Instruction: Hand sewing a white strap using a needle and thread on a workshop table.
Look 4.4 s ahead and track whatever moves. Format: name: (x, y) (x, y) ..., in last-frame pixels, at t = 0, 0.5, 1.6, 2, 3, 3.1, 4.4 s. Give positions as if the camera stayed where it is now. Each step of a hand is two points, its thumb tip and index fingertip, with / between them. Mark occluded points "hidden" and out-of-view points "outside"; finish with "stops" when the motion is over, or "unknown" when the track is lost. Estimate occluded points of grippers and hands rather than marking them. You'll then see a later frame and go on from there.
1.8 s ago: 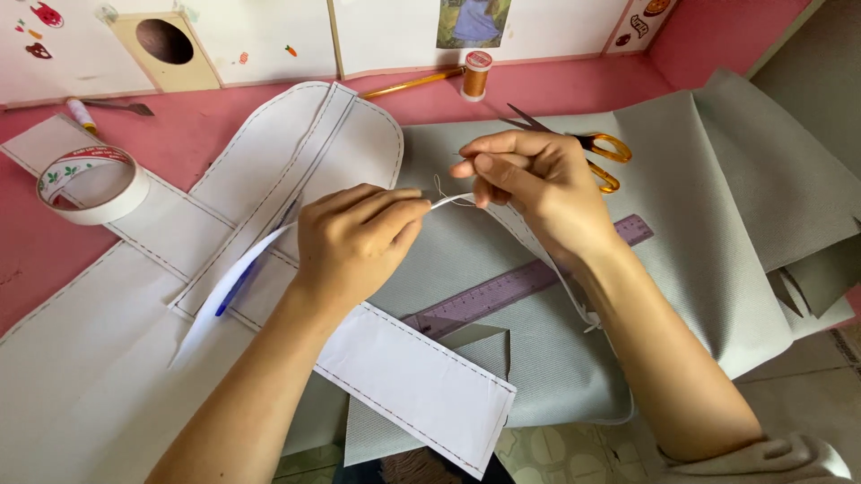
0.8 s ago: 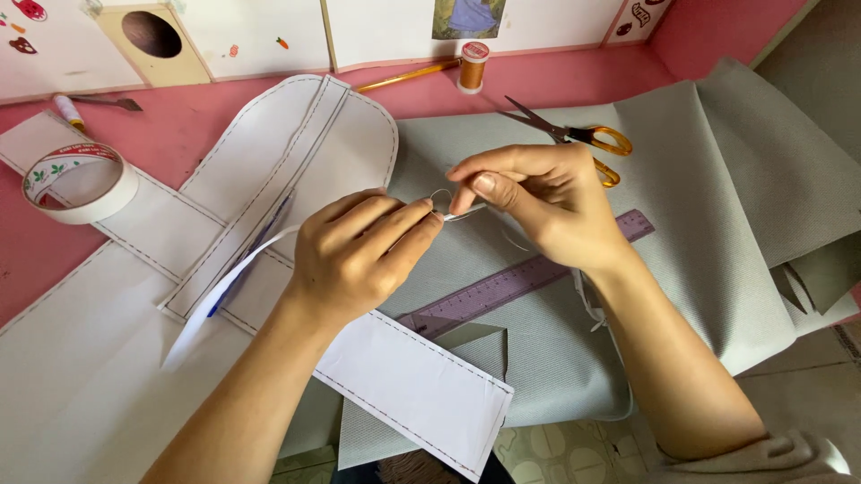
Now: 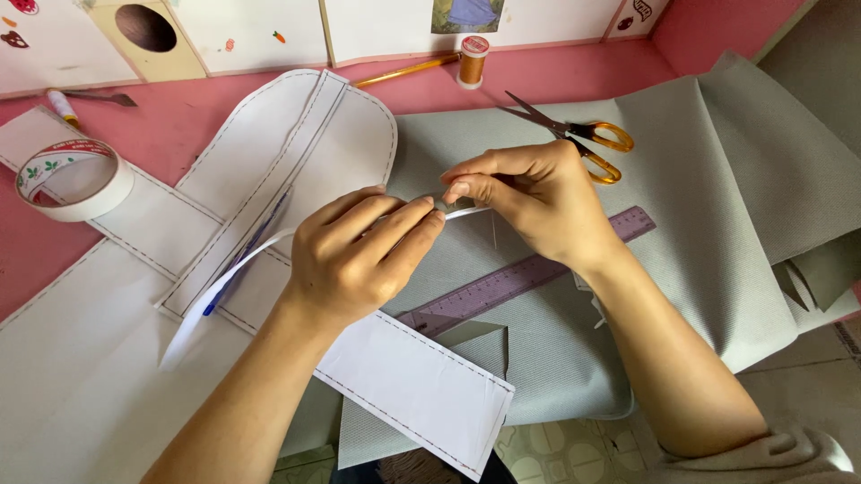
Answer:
white and gray strap with zipper: (457, 214) (458, 214) (455, 233) (455, 233) (427, 241) (429, 236) (417, 168)
sewing needle with thread: (447, 196) (443, 196) (446, 211) (470, 149) (421, 218) (423, 214) (511, 113)
left hand: (427, 204)/(431, 221) (426, 206)/(431, 221) (423, 207)/(431, 219) (417, 231)/(424, 224) (425, 223)/(426, 223) (429, 218)/(430, 221) (365, 181)/(367, 177)
right hand: (453, 183)/(445, 186) (452, 184)/(444, 183) (440, 195)/(445, 203) (476, 167)/(478, 144) (425, 225)/(432, 219) (427, 216)/(433, 214) (517, 122)/(501, 125)

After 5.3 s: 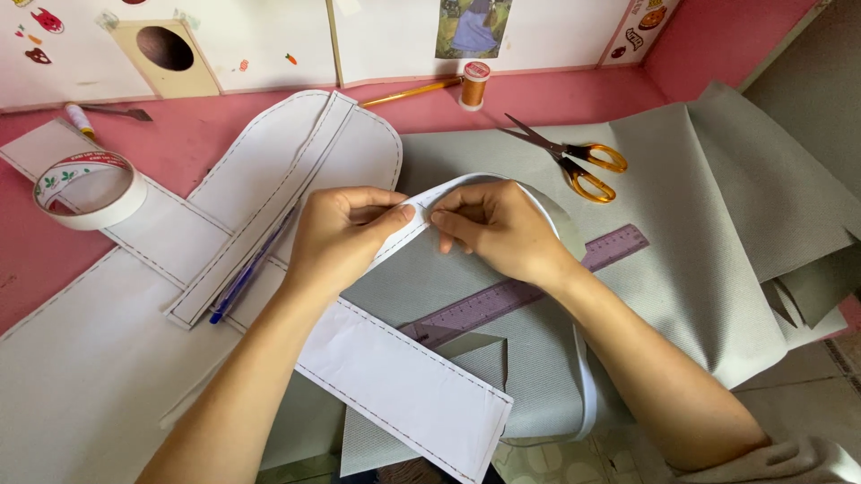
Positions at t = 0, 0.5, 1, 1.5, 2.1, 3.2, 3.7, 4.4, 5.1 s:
white and gray strap with zipper: (425, 203) (423, 205) (424, 205) (423, 204) (437, 186) (457, 215) (450, 226) (452, 243) (430, 247)
sewing needle with thread: (428, 215) (427, 214) (429, 215) (428, 213) (420, 188) (454, 204) (605, 101) (542, 117) (440, 238)
left hand: (408, 214)/(414, 203) (406, 220)/(412, 207) (411, 219)/(414, 208) (407, 219)/(413, 208) (396, 197)/(413, 196) (450, 224)/(449, 237) (420, 227)/(394, 231) (414, 248)/(408, 234) (412, 250)/(412, 247)
right hand: (437, 224)/(426, 228) (435, 222)/(426, 229) (439, 223)/(427, 229) (440, 222)/(427, 229) (428, 206)/(418, 213) (457, 194)/(457, 194) (610, 97)/(613, 108) (543, 111)/(541, 116) (450, 244)/(441, 246)

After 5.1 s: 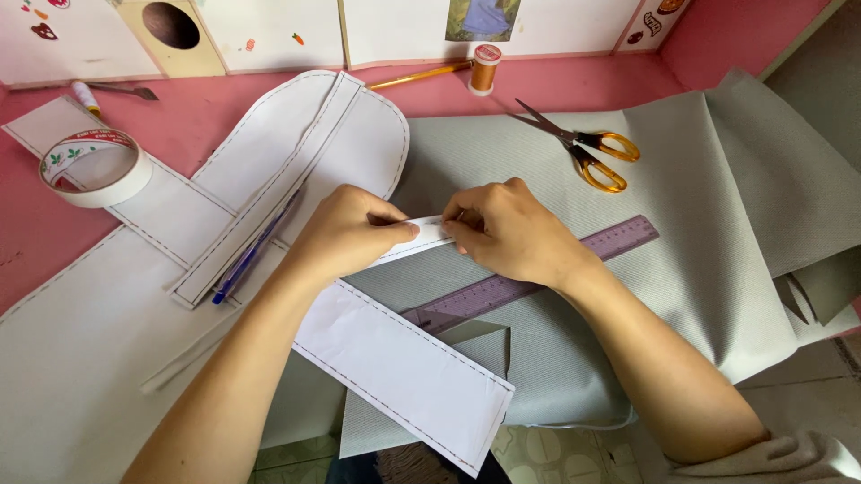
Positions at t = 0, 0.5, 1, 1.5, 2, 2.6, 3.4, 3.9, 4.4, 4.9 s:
white and gray strap with zipper: (433, 233) (432, 233) (432, 231) (430, 203) (441, 200) (457, 200) (459, 198) (458, 198) (456, 201) (455, 212)
sewing needle with thread: (443, 223) (441, 225) (440, 223) (440, 201) (465, 178) (457, 185) (460, 181) (460, 181) (455, 185) (445, 199)
left hand: (414, 235)/(414, 232) (413, 237)/(414, 232) (408, 232)/(414, 228) (407, 209)/(415, 208) (415, 187)/(419, 204) (426, 192)/(424, 203) (429, 192)/(429, 200) (429, 191)/(429, 199) (428, 190)/(427, 202) (422, 193)/(424, 210)
right hand: (453, 230)/(444, 232) (454, 227)/(445, 233) (450, 227)/(445, 233) (449, 211)/(448, 212) (474, 184)/(466, 171) (463, 165)/(451, 177) (471, 162)/(455, 179) (470, 158)/(456, 176) (467, 168)/(452, 183) (449, 182)/(438, 191)

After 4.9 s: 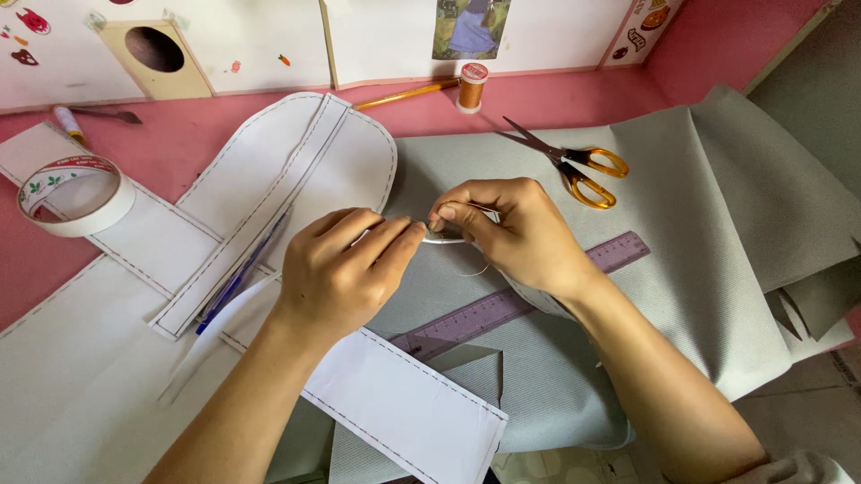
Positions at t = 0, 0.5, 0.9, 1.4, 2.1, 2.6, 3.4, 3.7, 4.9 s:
white and gray strap with zipper: (444, 238) (447, 232) (450, 241) (449, 235) (445, 235) (446, 233) (427, 229) (430, 233) (414, 255)
sewing needle with thread: (435, 223) (442, 217) (442, 227) (435, 224) (433, 224) (435, 218) (427, 178) (416, 172) (420, 247)
left hand: (410, 220)/(412, 237) (416, 221)/(419, 235) (424, 229)/(424, 247) (416, 228)/(414, 237) (411, 232)/(409, 243) (408, 231)/(408, 242) (384, 230)/(390, 241) (403, 246)/(405, 193) (400, 244)/(394, 249)
right hand: (438, 206)/(427, 215) (444, 201)/(440, 198) (442, 212)/(439, 214) (441, 218)/(434, 214) (440, 216)/(435, 208) (444, 212)/(437, 206) (429, 162)/(426, 167) (425, 169)/(417, 171) (419, 246)/(415, 244)

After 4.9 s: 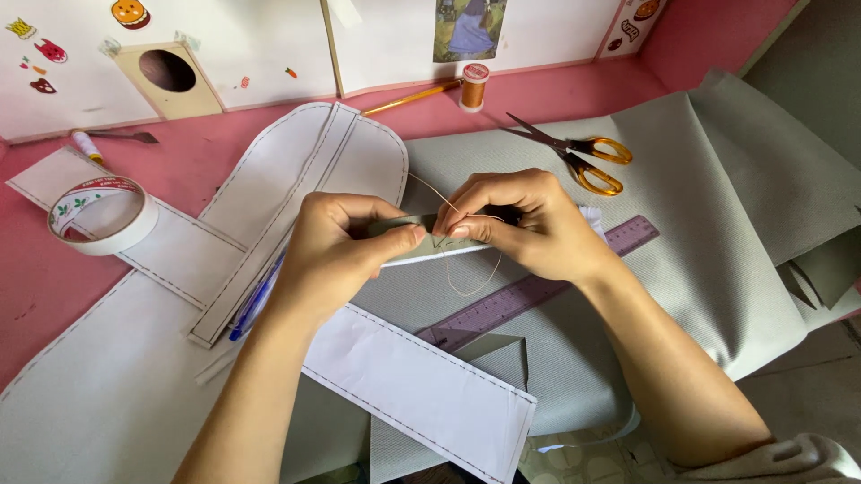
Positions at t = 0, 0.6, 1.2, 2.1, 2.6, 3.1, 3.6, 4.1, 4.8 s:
white and gray strap with zipper: (439, 243) (434, 244) (425, 251) (412, 244) (423, 241) (418, 254) (444, 230) (443, 235) (439, 220)
sewing needle with thread: (445, 234) (439, 235) (423, 241) (417, 236) (427, 227) (414, 245) (442, 214) (442, 221) (497, 139)
left hand: (423, 235)/(418, 239) (420, 235)/(417, 237) (418, 243)/(414, 244) (414, 229)/(405, 227) (408, 230)/(408, 226) (412, 237)/(410, 234) (425, 234)/(435, 212) (416, 231)/(426, 224) (406, 231)/(410, 224)
right hand: (444, 233)/(440, 232) (440, 236)/(437, 236) (428, 237)/(431, 248) (423, 248)/(422, 251) (433, 225)/(432, 232) (419, 244)/(418, 249) (444, 208)/(437, 212) (444, 214)/(441, 218) (498, 142)/(493, 130)

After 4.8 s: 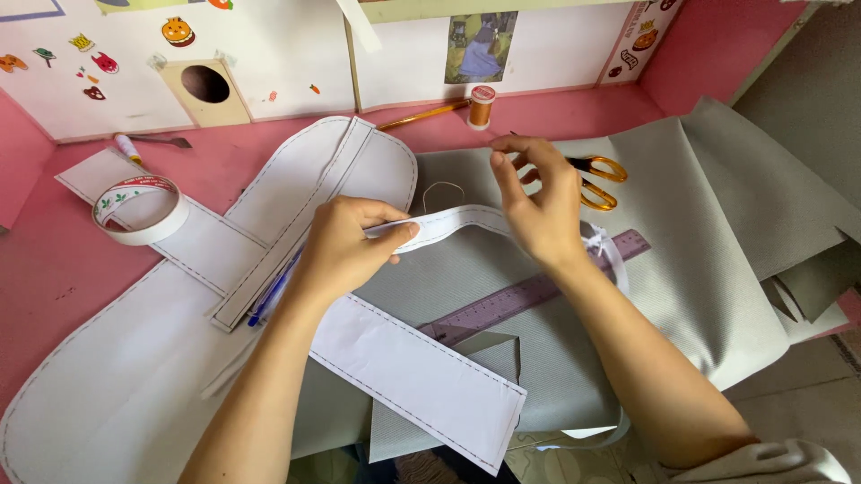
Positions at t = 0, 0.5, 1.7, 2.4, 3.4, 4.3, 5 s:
white and gray strap with zipper: (441, 223) (430, 232) (461, 218) (466, 220) (446, 210) (473, 236) (473, 240)
sewing needle with thread: (495, 153) (427, 213) (458, 203) (459, 207) (461, 189) (467, 217) (475, 224)
left hand: (411, 232)/(416, 226) (427, 225)/(431, 225) (421, 202)/(447, 219) (440, 201)/(441, 225) (423, 219)/(430, 207) (440, 219)/(444, 233) (445, 221)/(453, 233)
right hand: (496, 156)/(492, 146) (436, 213)/(429, 214) (463, 196)/(459, 194) (465, 200)/(464, 200) (470, 175)/(469, 178) (480, 198)/(480, 201) (476, 215)/(477, 214)

